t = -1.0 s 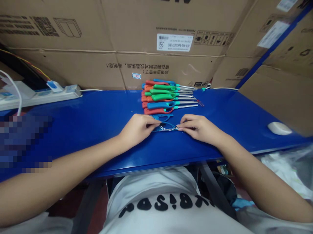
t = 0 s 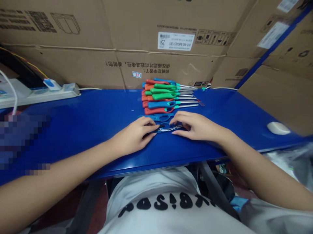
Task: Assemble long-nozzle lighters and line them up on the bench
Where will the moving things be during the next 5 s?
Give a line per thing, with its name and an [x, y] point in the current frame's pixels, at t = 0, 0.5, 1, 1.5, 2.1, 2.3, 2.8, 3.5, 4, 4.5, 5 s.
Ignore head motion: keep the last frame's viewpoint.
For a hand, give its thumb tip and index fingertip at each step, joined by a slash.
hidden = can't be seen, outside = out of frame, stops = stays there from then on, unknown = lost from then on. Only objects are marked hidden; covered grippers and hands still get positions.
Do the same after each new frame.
right hand: [174, 133]/[171, 127] [170, 132]/[172, 129] [169, 131]/[168, 129] [170, 127]/[171, 126] [169, 131]/[170, 129] [169, 131]/[170, 130] [171, 133]/[169, 131] [172, 134]/[167, 132] [172, 145]/[166, 133] [186, 106]/[182, 105] [198, 92]/[200, 88]

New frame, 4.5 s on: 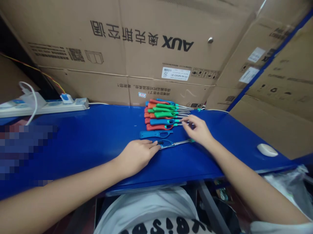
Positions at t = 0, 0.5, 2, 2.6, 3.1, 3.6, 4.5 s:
left hand: [154, 150]/[159, 149] [156, 148]/[162, 144] [161, 150]/[163, 144] stops
right hand: [184, 124]/[181, 123] [195, 112]/[197, 108] [172, 145]/[173, 145] [172, 144]/[173, 145] [171, 144]/[171, 145] [170, 144]/[171, 147] [173, 146]/[170, 148]

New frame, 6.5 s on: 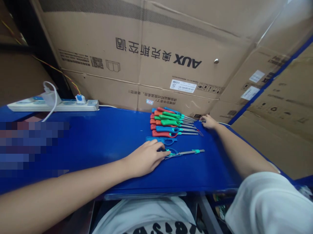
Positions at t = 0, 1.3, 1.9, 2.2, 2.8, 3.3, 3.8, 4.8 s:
slim silver-white lever piece: hidden [160, 138] [166, 145] [165, 149] stops
left hand: [164, 157]/[170, 154] [167, 142]/[165, 143] [168, 151]/[166, 147] [167, 152]/[166, 149] stops
right hand: [197, 121]/[198, 119] [167, 160]/[167, 155] [174, 150]/[173, 149] [174, 151]/[172, 150] [174, 148]/[171, 150] stops

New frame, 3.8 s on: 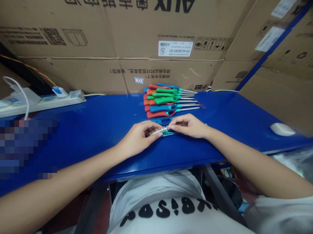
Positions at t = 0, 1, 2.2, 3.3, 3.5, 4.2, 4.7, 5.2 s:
slim silver-white lever piece: [159, 131] [160, 130] [163, 129] [154, 136] [158, 135] stops
left hand: [163, 134]/[163, 131] [163, 133]/[163, 130] [164, 133]/[165, 130] [156, 141]/[154, 135] [157, 138]/[156, 135] [155, 136]/[156, 136] [154, 137]/[154, 136] [159, 139]/[164, 134]
right hand: [169, 129]/[168, 131] [169, 128]/[168, 130] [168, 127]/[171, 129] [169, 123]/[167, 124] [168, 128]/[165, 127] [161, 131]/[164, 125] [161, 131]/[162, 126] [177, 129]/[176, 129]

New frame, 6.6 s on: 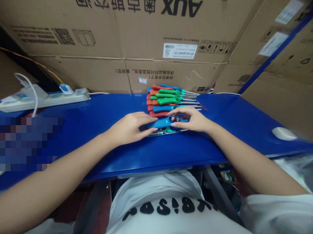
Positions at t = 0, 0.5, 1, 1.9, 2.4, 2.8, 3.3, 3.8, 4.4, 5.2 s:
blue long-nozzle lighter body: [169, 131] [169, 132] [167, 130] [166, 120] [165, 114] [159, 114] [164, 122] [165, 125] [167, 124] [175, 129]
blue lighter cover shell: [162, 123] [161, 130] [161, 130] [160, 119] [159, 115] [153, 115] [159, 121] [160, 124] [162, 124] [167, 130]
left hand: [156, 129]/[160, 121] [155, 136]/[156, 130] [153, 135]/[156, 130] [155, 117]/[155, 124] [152, 120]/[155, 117] [151, 119]/[153, 119] [153, 124]/[154, 125] [156, 127]/[154, 132] [159, 131]/[162, 124] [155, 135]/[159, 127]
right hand: [172, 126]/[168, 117] [171, 134]/[165, 127] [170, 134]/[165, 127] [172, 121]/[167, 118] [181, 117]/[180, 108] [182, 114]/[180, 113] [172, 125]/[170, 122] [173, 127]/[172, 127] [174, 126]/[174, 126] [207, 102]/[204, 101]

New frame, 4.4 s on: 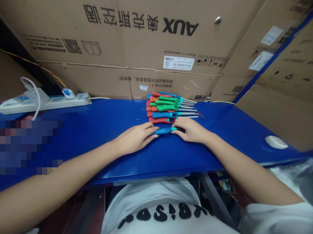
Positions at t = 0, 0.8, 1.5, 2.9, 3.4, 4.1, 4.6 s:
blue long-nozzle lighter body: [166, 131] [173, 136] [170, 136] stops
blue lighter cover shell: [161, 131] [166, 136] [164, 136] stops
small purple-handled screwdriver: hidden [209, 107] [159, 110] [162, 106] [159, 110] [156, 114] [155, 114]
left hand: [158, 137]/[161, 130] [154, 141]/[158, 133] [134, 112]/[137, 111] [155, 131]/[154, 132] [158, 135]/[156, 136] [157, 142]/[159, 133] [156, 142]/[156, 135]
right hand: [172, 132]/[173, 133] [204, 110]/[202, 109] [147, 106]/[150, 113] [153, 109]/[153, 97] [154, 112]/[150, 101] [152, 116]/[146, 108] [154, 113]/[145, 100]

